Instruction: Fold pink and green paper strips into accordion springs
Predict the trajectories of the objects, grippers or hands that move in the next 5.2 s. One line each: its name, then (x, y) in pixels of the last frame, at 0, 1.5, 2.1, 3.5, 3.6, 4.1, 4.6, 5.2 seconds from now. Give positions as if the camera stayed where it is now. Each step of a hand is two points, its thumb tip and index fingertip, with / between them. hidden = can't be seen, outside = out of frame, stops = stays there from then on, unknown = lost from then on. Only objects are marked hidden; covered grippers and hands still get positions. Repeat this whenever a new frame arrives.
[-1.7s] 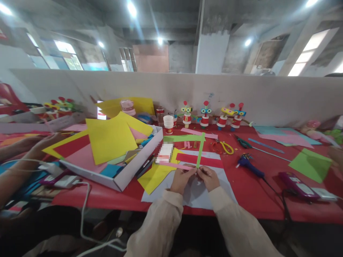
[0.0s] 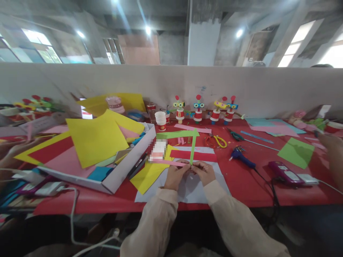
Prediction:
joined pink and green paper strips: (191, 164) (190, 163) (190, 163) (190, 164) (190, 164) (191, 164) (191, 163) (194, 142)
left hand: (191, 166)/(189, 164) (191, 165)/(188, 164) (192, 165)/(189, 165) (191, 166)/(189, 166) (191, 166)/(189, 167) (192, 166)/(189, 166) (192, 165)/(190, 166) (194, 143)/(193, 142)
right hand: (191, 166)/(191, 166) (190, 166)/(189, 166) (191, 165)/(190, 166) (190, 165)/(191, 166) (191, 165)/(191, 166) (191, 165)/(191, 167) (191, 164)/(191, 166) (194, 143)/(194, 144)

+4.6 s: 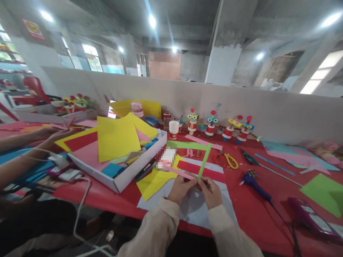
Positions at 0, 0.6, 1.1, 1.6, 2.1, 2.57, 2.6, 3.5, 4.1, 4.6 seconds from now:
joined pink and green paper strips: (198, 178) (204, 157) (202, 157) (199, 154) (201, 153) (202, 154) (202, 154) stops
left hand: (200, 181)/(197, 182) (204, 158)/(203, 157) (201, 158)/(201, 157) (200, 153)/(200, 154) (201, 153)/(201, 153) (202, 154)/(202, 153) (202, 154)/(202, 153) (201, 155)/(198, 155) stops
right hand: (198, 180)/(198, 182) (204, 158)/(204, 159) (202, 158)/(202, 160) (201, 155)/(199, 155) (201, 155)/(201, 153) (203, 155)/(202, 156) (203, 155)/(202, 156) (200, 158)/(199, 157) (203, 155)/(202, 157) (203, 155)/(201, 157)

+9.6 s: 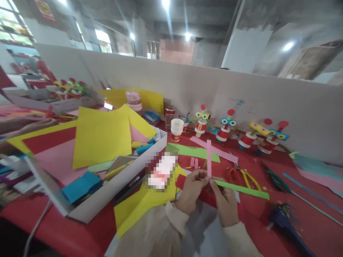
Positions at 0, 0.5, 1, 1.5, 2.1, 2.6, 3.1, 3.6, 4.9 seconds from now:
right hand: (211, 182)/(209, 180) (212, 182)/(211, 186) (219, 178)/(213, 183) (214, 181)/(213, 181) (213, 182)/(213, 180) (212, 185)/(211, 187) (207, 186)/(209, 180) (210, 183)/(208, 180) (211, 184)/(212, 175)

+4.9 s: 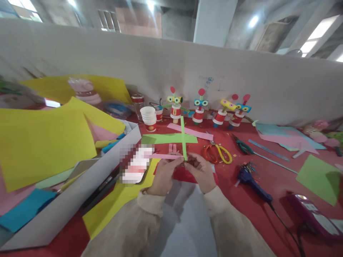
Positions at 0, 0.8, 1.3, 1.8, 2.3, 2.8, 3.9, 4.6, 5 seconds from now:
left hand: (185, 157)/(183, 156) (188, 160)/(185, 159) (188, 162)/(183, 159) (186, 158)/(183, 155) (188, 160)/(189, 159) (189, 161)/(188, 164) (185, 158)/(184, 160) (188, 158)/(188, 154) (188, 160)/(188, 155)
right hand: (185, 164)/(186, 155) (189, 159)/(189, 159) (187, 162)/(187, 159) (188, 160)/(185, 158) (186, 161)/(185, 161) (188, 161)/(188, 165) (184, 163)/(185, 159) (187, 161)/(188, 156) (189, 161)/(189, 160)

